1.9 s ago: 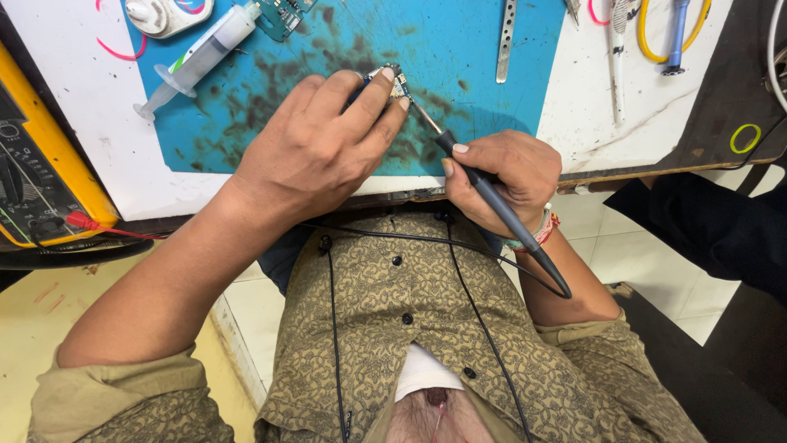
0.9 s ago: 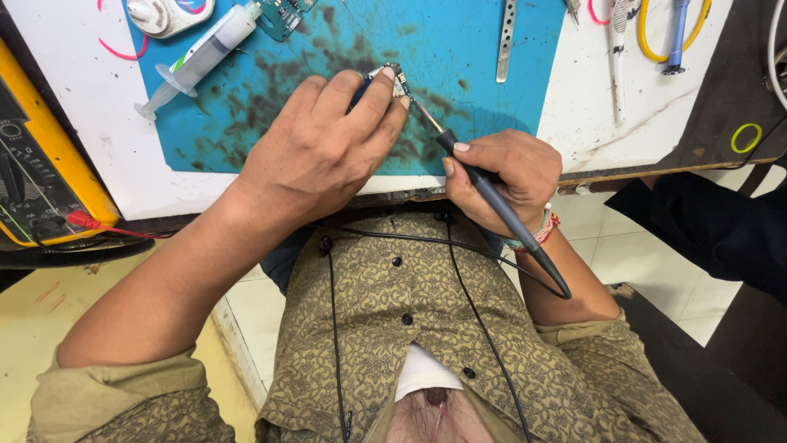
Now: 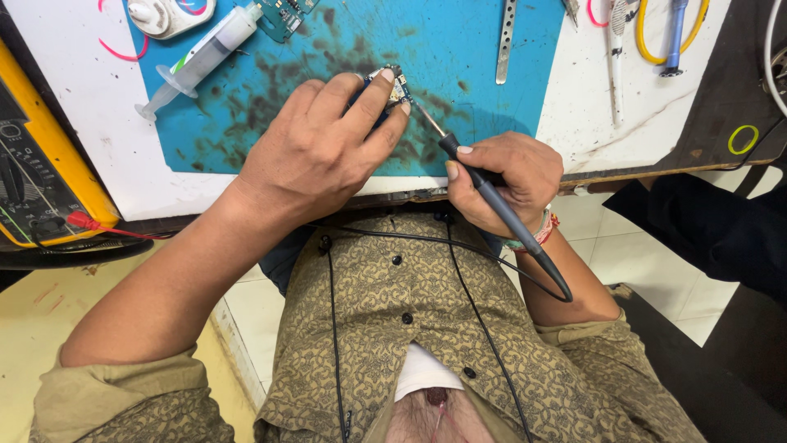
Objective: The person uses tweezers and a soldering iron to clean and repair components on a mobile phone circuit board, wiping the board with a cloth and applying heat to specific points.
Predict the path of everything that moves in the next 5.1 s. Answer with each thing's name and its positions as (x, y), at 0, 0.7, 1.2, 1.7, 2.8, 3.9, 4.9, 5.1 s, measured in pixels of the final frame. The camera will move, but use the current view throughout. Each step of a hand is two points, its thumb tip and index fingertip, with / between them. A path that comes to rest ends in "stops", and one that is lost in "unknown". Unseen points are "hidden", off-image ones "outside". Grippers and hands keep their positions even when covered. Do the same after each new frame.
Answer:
blue phone circuit board: (387, 90) (388, 91) (388, 92) (389, 91) (389, 95) (390, 97) (388, 107) (389, 112)
left hand: (376, 144)/(397, 99) (379, 142)/(397, 96) (378, 142)/(397, 96) (377, 143)/(398, 95) (376, 141)/(391, 104) (376, 142)/(391, 104) (363, 122)/(376, 78) (368, 123)/(373, 72)

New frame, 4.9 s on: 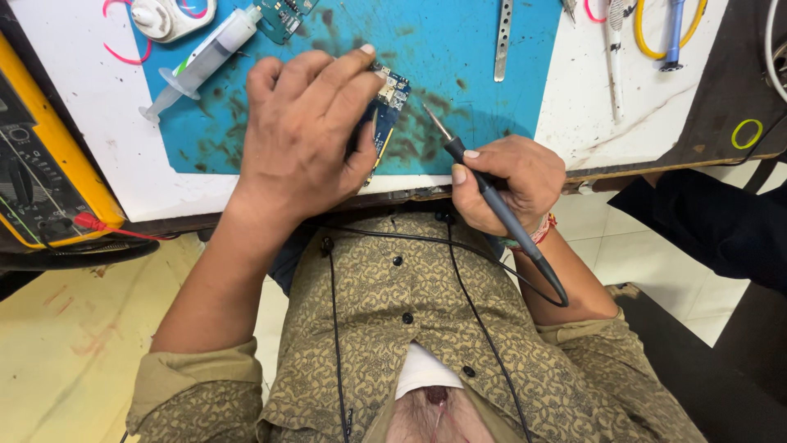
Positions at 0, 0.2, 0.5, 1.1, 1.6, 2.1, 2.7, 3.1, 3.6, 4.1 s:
grey and black soldering iron: (488, 192) (486, 192) (483, 181) (473, 183) stops
blue phone circuit board: (385, 108) (386, 113) (394, 124) stops
left hand: (361, 123)/(372, 79) (366, 124)/(370, 73) (368, 130)/(365, 93) (371, 131)/(386, 99) (370, 131)/(386, 99) (368, 135)/(383, 97) (376, 130)/(385, 93) stops
right hand: (460, 159)/(472, 155) (458, 160)/(471, 156) (451, 153)/(464, 144) (443, 152)/(458, 144) stops

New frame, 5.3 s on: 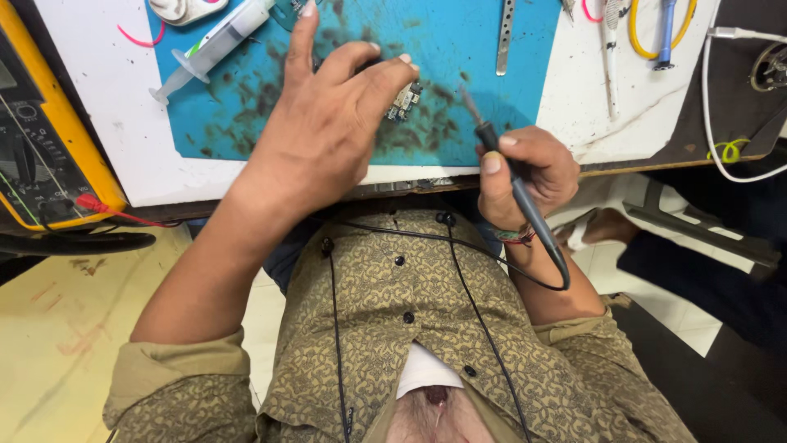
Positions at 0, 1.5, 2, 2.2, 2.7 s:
grey and black soldering iron: (513, 180) (480, 183) stops
blue phone circuit board: (393, 96) (373, 77) stops
left hand: (362, 112)/(399, 72) (371, 157)/(375, 125) (371, 155)/(374, 125) (371, 155)/(374, 125) (377, 161)/(380, 133)
right hand: (494, 153)/(509, 145) (444, 163)/(457, 157) stops

